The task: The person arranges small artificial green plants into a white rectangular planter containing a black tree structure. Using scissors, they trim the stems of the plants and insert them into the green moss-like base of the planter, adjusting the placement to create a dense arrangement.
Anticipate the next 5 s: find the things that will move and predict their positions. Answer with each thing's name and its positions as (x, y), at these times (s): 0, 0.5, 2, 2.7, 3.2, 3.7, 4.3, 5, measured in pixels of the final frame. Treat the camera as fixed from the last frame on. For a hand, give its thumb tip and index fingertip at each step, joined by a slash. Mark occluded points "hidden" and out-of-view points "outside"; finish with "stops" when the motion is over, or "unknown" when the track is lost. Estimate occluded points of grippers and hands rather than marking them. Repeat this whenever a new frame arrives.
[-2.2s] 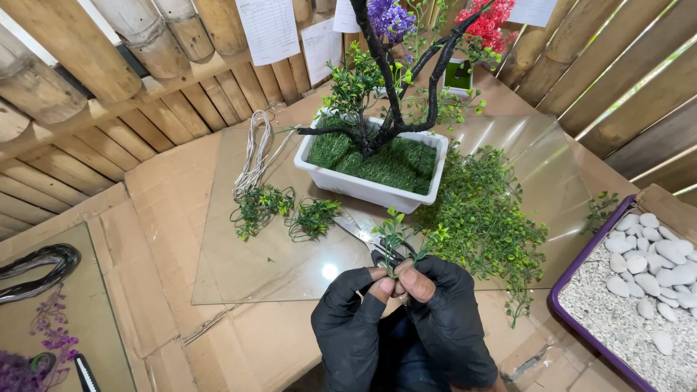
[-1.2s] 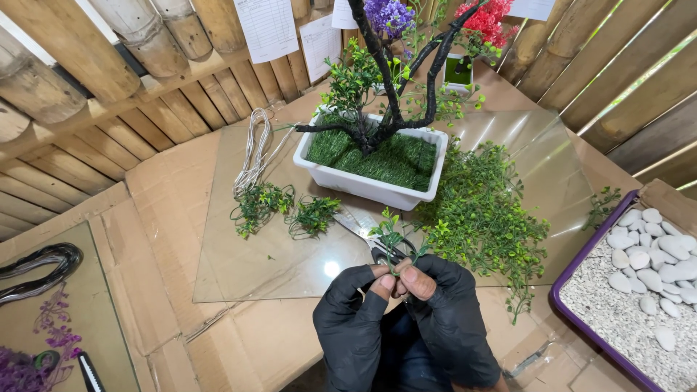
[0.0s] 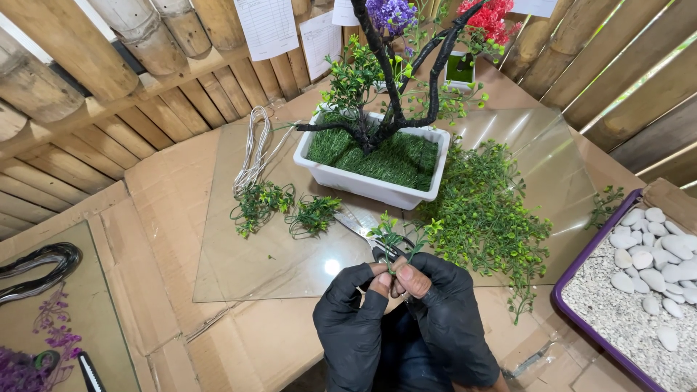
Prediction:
small green artificial plant sprig: (396, 240) (398, 239) (394, 245) (394, 242) (398, 239) (379, 255) (340, 145) (333, 53)
left hand: (386, 277)/(385, 270) (381, 276)/(381, 268) (384, 276)/(385, 269) (381, 275)/(381, 266) (386, 277)/(384, 268) (374, 273)/(363, 263) (351, 155)/(350, 156) (340, 75)/(332, 69)
right hand: (401, 268)/(395, 284) (398, 271)/(390, 274) (401, 267)/(399, 290) (398, 268)/(391, 281) (399, 269)/(395, 282) (391, 271)/(389, 252) (406, 179)/(409, 171) (397, 176)/(402, 170)

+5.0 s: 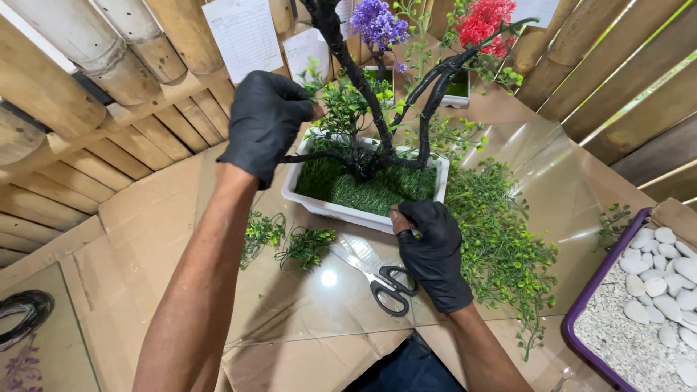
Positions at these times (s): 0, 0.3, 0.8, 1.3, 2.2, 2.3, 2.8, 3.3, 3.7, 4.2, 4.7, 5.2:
left hand: (325, 109)/(316, 101) (354, 121)/(351, 118) (356, 126)/(356, 128) (366, 128)/(366, 130) (363, 127)/(356, 125) stops
right hand: (391, 213)/(397, 206) (391, 213)/(394, 207) (393, 213)/(396, 206) (389, 215)/(396, 209) (390, 217)/(397, 209) (389, 218)/(396, 208) (390, 216)/(397, 208) (355, 194)/(362, 158) (349, 203)/(363, 161) (349, 202)/(362, 162) (348, 205)/(359, 180) (348, 205)/(359, 182)

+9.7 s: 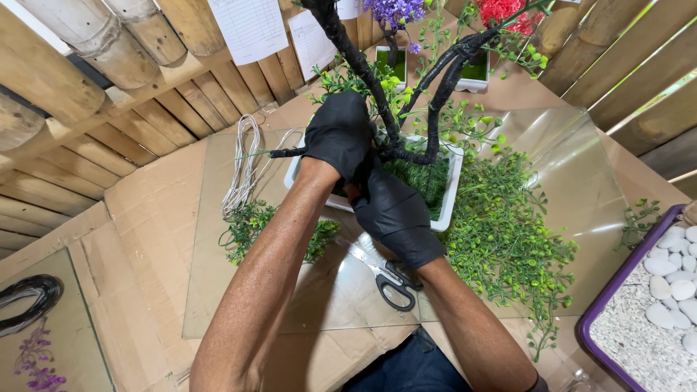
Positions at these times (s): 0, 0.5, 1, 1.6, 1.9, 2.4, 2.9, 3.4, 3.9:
left hand: (384, 119)/(371, 118) (382, 118)/(368, 117) (377, 121)/(363, 120) (378, 125)/(363, 125) (376, 126)/(359, 127) (374, 119)/(362, 121) (359, 102)/(354, 102) (337, 159)/(339, 148) (294, 262)/(286, 243)
right hand: (352, 198)/(363, 180) (352, 198)/(365, 180) (355, 198)/(366, 177) (353, 196)/(365, 178) (354, 194)/(365, 176) (353, 197)/(366, 173) (351, 193)/(366, 152) (347, 185)/(365, 142) (345, 190)/(366, 141)

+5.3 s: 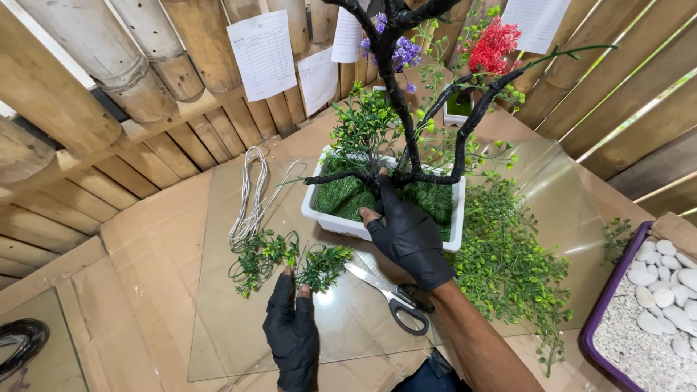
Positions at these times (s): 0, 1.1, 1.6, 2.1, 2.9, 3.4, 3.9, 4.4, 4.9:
small green artificial plant sprig: hidden hidden hidden (321, 270) (305, 280) (306, 280) (322, 276) (363, 289) (389, 295)
left hand: (303, 290)/(285, 274) (304, 291)/(294, 277) (314, 294)/(299, 275) (309, 297)/(301, 286) (289, 299)/(287, 292) (292, 299)/(288, 293) (307, 297)/(305, 291) (347, 309)/(343, 300) (366, 318)/(365, 307)
right hand: (363, 215)/(382, 167) (362, 215)/(382, 168) (361, 215)/(380, 169) (360, 216)/(381, 169) (362, 218)/(379, 173) (368, 216)/(375, 183) (395, 264)/(395, 246) (369, 311)/(376, 288) (380, 308)/(382, 302)

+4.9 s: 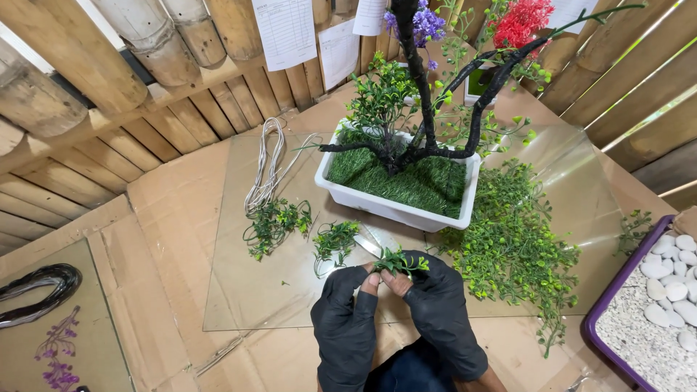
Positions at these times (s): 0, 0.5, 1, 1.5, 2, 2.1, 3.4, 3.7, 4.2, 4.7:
small green artificial plant sprig: (395, 262) (393, 262) (390, 262) (416, 264) (412, 262) (412, 261) (397, 271) (386, 276) (369, 273) (285, 157)
left hand: (372, 280)/(372, 271) (336, 274)/(331, 265) (378, 283)/(372, 274) (398, 303)/(390, 287) (398, 302)/(386, 285) (394, 303)/(386, 284) (394, 297)/(391, 292) (400, 298)/(400, 295) (390, 293)/(389, 285) (315, 168)/(314, 175)
right hand: (386, 275)/(389, 269) (412, 255)/(409, 249) (390, 277)/(389, 271) (412, 279)/(407, 296) (411, 293)/(406, 288) (410, 295)/(406, 285) (409, 300)/(409, 294) (414, 295)/(412, 281) (405, 289)/(401, 281) (422, 216)/(434, 200)

